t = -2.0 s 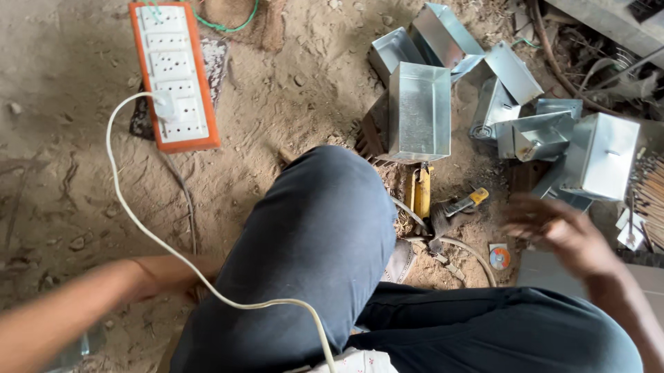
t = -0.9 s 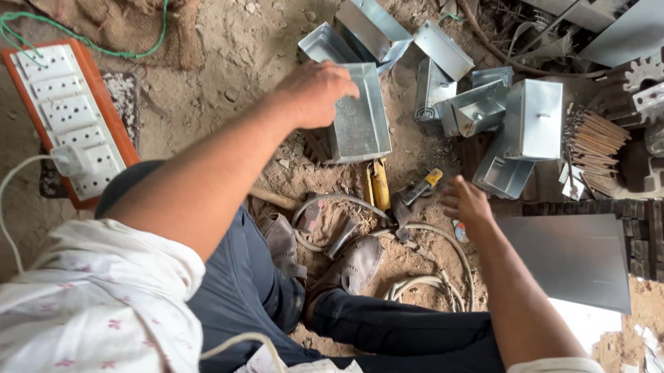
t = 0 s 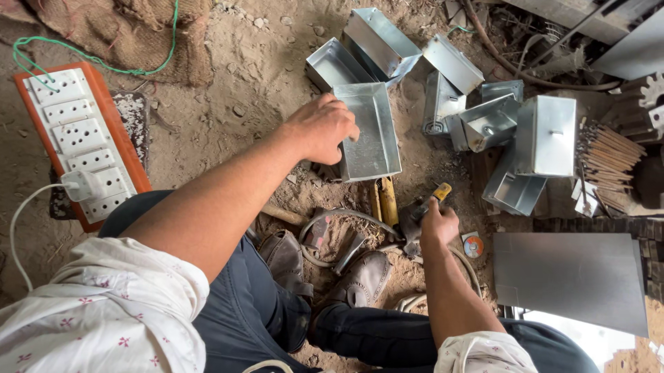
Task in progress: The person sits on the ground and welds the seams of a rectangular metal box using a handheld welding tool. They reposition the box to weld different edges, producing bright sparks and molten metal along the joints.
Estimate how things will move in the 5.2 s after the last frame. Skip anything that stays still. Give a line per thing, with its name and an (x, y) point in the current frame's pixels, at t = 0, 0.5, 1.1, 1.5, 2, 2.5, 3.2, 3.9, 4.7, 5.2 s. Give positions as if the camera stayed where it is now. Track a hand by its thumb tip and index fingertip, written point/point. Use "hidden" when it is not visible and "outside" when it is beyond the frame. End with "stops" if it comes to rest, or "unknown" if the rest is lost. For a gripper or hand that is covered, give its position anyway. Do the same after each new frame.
open rectangular sheet-metal box: (366, 132) (369, 127) (370, 136) (370, 131) (351, 119) (343, 115) (375, 112) (375, 118) (356, 93) (338, 55)
flat steel chisel: (349, 254) (349, 254) (354, 256) (345, 243) (387, 217) (373, 210) (392, 187) (400, 201) (447, 172) (363, 192)
left hand: (328, 144)/(349, 140) (345, 123)/(351, 122) (341, 96)/(328, 108) (361, 113)/(330, 121) (338, 122)/(324, 131) (323, 115)/(306, 128) (348, 111)/(342, 104) (347, 113)/(339, 114) (331, 105)/(335, 112) (311, 67)/(306, 60)
right hand: (432, 200)/(436, 209) (360, 219)/(374, 224) (348, 246)/(371, 252) (348, 244)/(352, 242) (405, 202)/(387, 200) (373, 215)/(376, 201) (398, 199)/(405, 174) (384, 193)/(375, 187) (435, 176)/(424, 174) (375, 201)/(374, 191)

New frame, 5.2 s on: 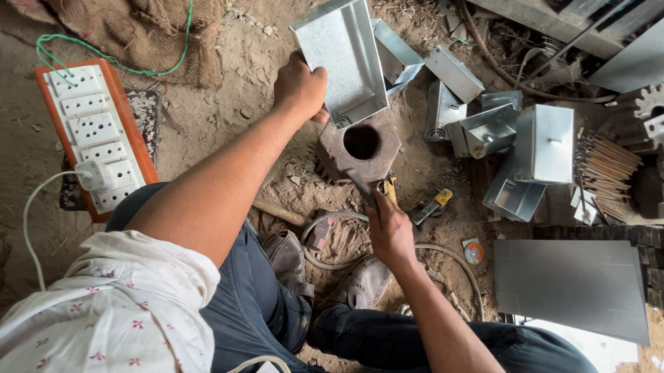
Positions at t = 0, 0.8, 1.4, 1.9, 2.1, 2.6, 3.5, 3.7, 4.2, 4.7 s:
open rectangular sheet-metal box: (341, 60) (346, 64) (345, 74) (345, 76) (342, 77) (348, 89) (356, 117) (358, 116) (354, 109) (358, 104)
flat steel chisel: (364, 191) (372, 181) (420, 178) (392, 185) (385, 181) (415, 166) (379, 187) (436, 191) (398, 166) (432, 159)
left hand: (315, 71)/(309, 65) (318, 76)/(316, 67) (319, 80)/(318, 74) (320, 81)/(320, 77) (319, 81)/(320, 78) (321, 91)/(320, 84) (335, 109)/(328, 117) (334, 110)/(325, 115) (325, 107)/(320, 107) (332, 116)/(334, 119)
right hand: (376, 203)/(375, 193) (385, 193)/(383, 178) (419, 184)/(416, 163) (394, 189)/(392, 171) (386, 188)/(383, 166) (408, 170)/(407, 150) (385, 193)/(367, 205) (406, 201)/(381, 201) (393, 181)/(381, 189) (420, 173)/(408, 180)

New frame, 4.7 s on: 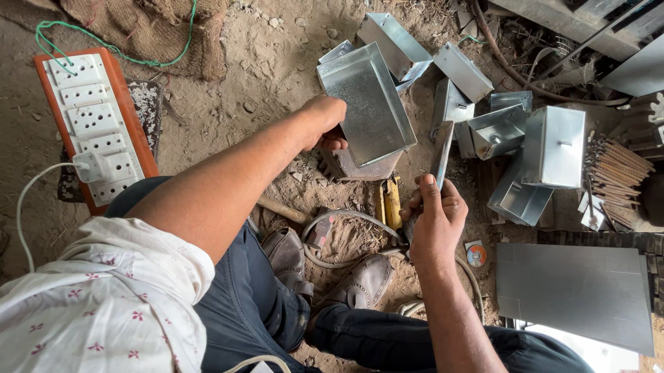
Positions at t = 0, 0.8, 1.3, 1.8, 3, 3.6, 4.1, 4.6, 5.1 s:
open rectangular sheet-metal box: (366, 105) (370, 104) (413, 133) (395, 168) (380, 130) stops
flat steel chisel: (441, 164) (452, 164) (470, 176) (468, 162) (475, 161) (484, 176) (488, 164) (467, 155) (468, 166)
left hand: (340, 116)/(342, 119) (343, 116)/(346, 119) (391, 135)/(380, 162) (391, 141)/(404, 105) (354, 118)/(369, 95) stops
right hand: (429, 177)/(415, 184) (435, 180)/(426, 180) (430, 181)/(447, 180) (420, 184)/(447, 182) (443, 157)/(452, 149) (466, 166)/(472, 156) (468, 160)/(478, 147) (450, 144)/(457, 135) (450, 155)/(456, 148)

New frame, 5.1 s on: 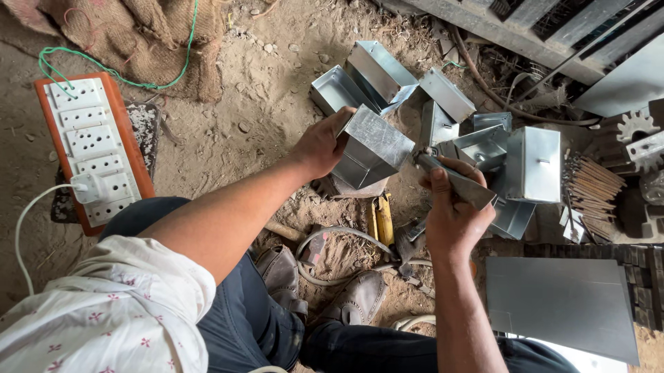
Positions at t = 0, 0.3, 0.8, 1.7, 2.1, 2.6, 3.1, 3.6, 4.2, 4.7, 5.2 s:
open rectangular sheet-metal box: (371, 148) (372, 148) (373, 149) (374, 155) (371, 157) (374, 160) stops
flat steel chisel: (455, 180) (463, 188) (391, 233) (377, 205) (363, 213) (377, 206) (375, 208) (385, 204) (386, 209) stops
left hand: (349, 135)/(357, 115) (349, 134)/(359, 117) (343, 137)/(357, 117) (346, 137)/(360, 121) (346, 140)/(360, 122) (341, 145)/(353, 125) (339, 147)/(350, 124) (342, 149)/(351, 127) (344, 149)/(353, 127) (344, 147)/(355, 129) (349, 144)/(360, 127)
right hand: (437, 170)/(443, 163) (459, 179)/(450, 174) (388, 223)/(382, 220) (373, 201)/(367, 202) (364, 212)/(358, 213) (382, 207)/(367, 198) (378, 211)/(363, 210) (388, 205)/(372, 201) (390, 208)/(370, 202) (392, 209)/(370, 204) (388, 213)/(365, 208)

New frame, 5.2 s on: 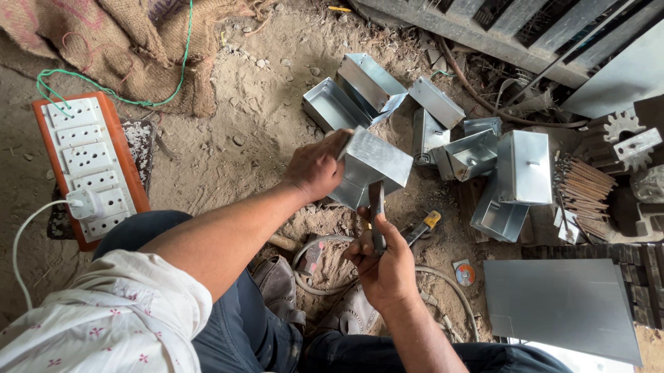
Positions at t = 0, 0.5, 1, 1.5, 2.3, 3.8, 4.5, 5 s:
open rectangular sheet-metal box: (370, 169) (346, 140) (328, 143) (326, 143) (326, 144) (334, 150) (334, 151) (324, 146)
flat steel chisel: (378, 216) (376, 228) (402, 224) (392, 220) (388, 219) (328, 232) stops
left hand: (343, 151)/(353, 133) (362, 126)/(362, 116) (345, 143)/(357, 137) (344, 143)/(356, 137) (345, 144)/(357, 138) (350, 191)/(370, 128) (354, 174)/(367, 115) (394, 166)/(408, 110)
right hand: (383, 216)/(361, 212) (378, 228)/(363, 229) (401, 220)/(384, 220) (392, 219)/(376, 218) (389, 216)/(373, 216) (368, 225)/(360, 223) (421, 230)/(424, 231) (412, 228)/(421, 239)

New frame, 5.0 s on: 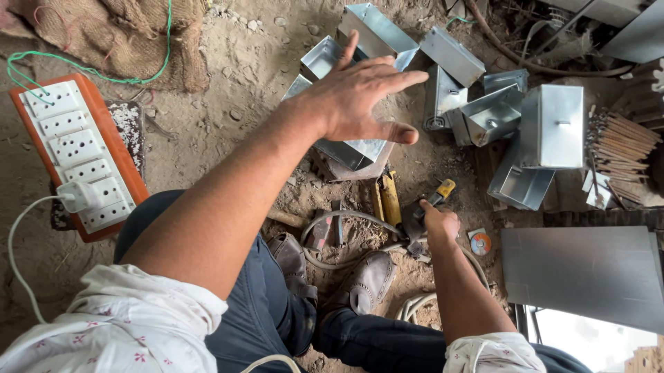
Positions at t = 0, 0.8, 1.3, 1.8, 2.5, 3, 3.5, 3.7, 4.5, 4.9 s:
open rectangular sheet-metal box: (334, 130) (334, 130) (334, 130) (334, 130) (334, 130) (334, 130) (324, 122) (324, 120) (323, 125) (330, 125)
yellow-tipped welding electrode holder: (428, 204) (443, 216) (456, 214) (527, 223) (490, 218) (478, 224) (398, 210) stops
left hand: (403, 144)/(417, 75) (432, 221)/(426, 190) (430, 234)/(421, 227) (458, 254)/(466, 258) (445, 255)/(452, 246) (437, 263)/(428, 250) (330, 123)/(337, 81) (331, 133)/(336, 96) (327, 141)/(331, 105) (332, 140)/(340, 106)
right hand: (421, 202)/(432, 213) (457, 205)/(454, 202) (464, 219)/(462, 217) (548, 268)/(500, 215) (474, 229)/(460, 218) (446, 229)/(443, 224) (367, 227)/(384, 216) (356, 232)/(373, 223) (360, 226)/(375, 217) (359, 232)/(368, 225)

